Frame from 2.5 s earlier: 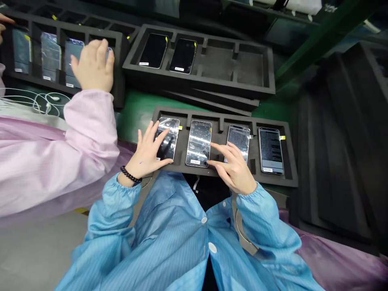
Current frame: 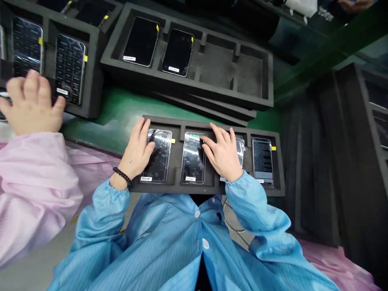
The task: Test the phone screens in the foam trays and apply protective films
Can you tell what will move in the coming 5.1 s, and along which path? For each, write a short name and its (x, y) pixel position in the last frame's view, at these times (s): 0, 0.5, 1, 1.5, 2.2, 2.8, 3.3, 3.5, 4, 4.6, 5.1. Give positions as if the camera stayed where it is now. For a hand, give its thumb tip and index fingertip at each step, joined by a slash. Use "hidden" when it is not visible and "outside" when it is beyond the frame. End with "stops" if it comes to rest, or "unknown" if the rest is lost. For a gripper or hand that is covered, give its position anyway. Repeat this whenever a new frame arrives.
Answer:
right hand: (203, 145)/(200, 139) (206, 149)/(200, 135) (205, 146)/(203, 139) (206, 157)/(203, 152) (207, 183)/(205, 187) (202, 180)/(210, 174) (192, 143)/(191, 134) (189, 142)/(189, 133) (187, 163)/(186, 155) (184, 188)/(183, 181) (189, 182)/(187, 177)

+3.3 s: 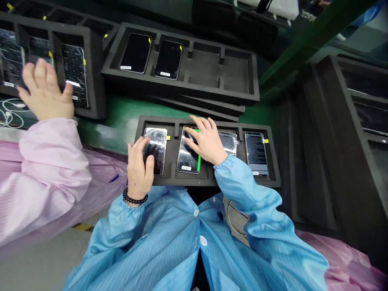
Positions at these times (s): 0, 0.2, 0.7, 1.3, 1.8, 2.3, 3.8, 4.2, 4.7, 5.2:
left hand: (151, 156)/(150, 138) (141, 156)/(142, 141) (138, 157)/(142, 142) (161, 141)/(164, 131) (160, 168)/(164, 155) (155, 187)/(161, 174) (163, 143)/(165, 132) (149, 143)/(149, 134) (154, 144)/(155, 132) (164, 144)/(166, 131)
right hand: (185, 138)/(184, 130) (183, 138)/(183, 130) (181, 157)/(180, 151) (178, 179)/(178, 175) (183, 174)/(182, 170) (181, 176)/(180, 171) (209, 167)/(202, 163) (200, 177)/(196, 174) (198, 178)/(194, 173) (205, 175)/(201, 172)

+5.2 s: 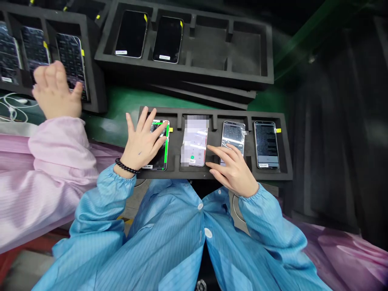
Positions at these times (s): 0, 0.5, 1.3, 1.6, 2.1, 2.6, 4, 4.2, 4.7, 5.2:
left hand: (166, 136)/(168, 122) (139, 139)/(141, 122) (144, 140)/(145, 122) (145, 140)/(145, 122) (145, 139)/(145, 121) (164, 135)/(169, 124) (147, 176)/(146, 166) (142, 165)/(141, 164) (145, 164)/(159, 141) (136, 155)/(132, 133)
right hand: (210, 168)/(206, 165) (200, 172)/(196, 166) (205, 169)/(199, 165) (209, 169)/(202, 166) (194, 160)/(190, 156) (205, 155)/(197, 152) (205, 154)/(199, 151) (205, 154)/(198, 152) (207, 129)/(206, 119) (202, 131)/(201, 127)

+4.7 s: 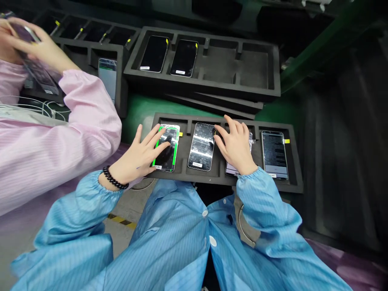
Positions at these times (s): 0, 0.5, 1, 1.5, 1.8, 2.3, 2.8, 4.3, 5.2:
left hand: (154, 166)/(169, 144) (148, 155)/(148, 135) (149, 171)/(154, 161) (156, 172)/(158, 161) (164, 175)/(164, 163) (176, 180)/(178, 166) (172, 175)/(176, 163) (154, 173)/(155, 161) (162, 151)/(162, 136)
right hand: (215, 135)/(214, 127) (210, 138)/(209, 134) (201, 157)/(198, 152) (189, 177)/(188, 173) (198, 173)/(193, 166) (219, 165)/(211, 159) (220, 164)/(212, 158) (221, 163)/(213, 158) (215, 143)/(211, 138)

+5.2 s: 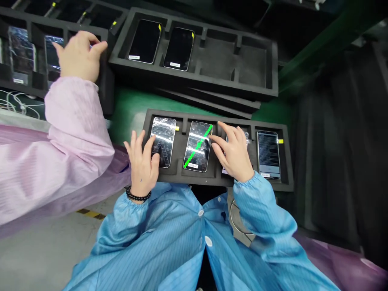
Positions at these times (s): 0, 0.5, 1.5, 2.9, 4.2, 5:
left hand: (156, 153)/(156, 136) (150, 153)/(151, 136) (151, 154)/(151, 137) (131, 65)/(140, 58) stops
right hand: (212, 144)/(208, 138) (194, 132)/(192, 125) (203, 170)/(201, 162) (167, 137)/(168, 132) (154, 127)/(155, 123) (163, 170)/(164, 166)

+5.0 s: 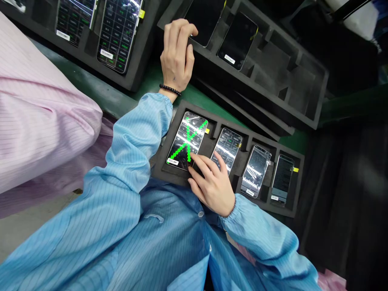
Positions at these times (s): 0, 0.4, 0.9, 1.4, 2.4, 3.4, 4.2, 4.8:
right hand: (189, 178)/(187, 171) (208, 130)/(205, 124) (195, 142)/(194, 136) (169, 173)/(169, 163) (208, 126)/(206, 123) (165, 174)/(166, 167) (188, 120)/(185, 116) (187, 137)/(186, 132)

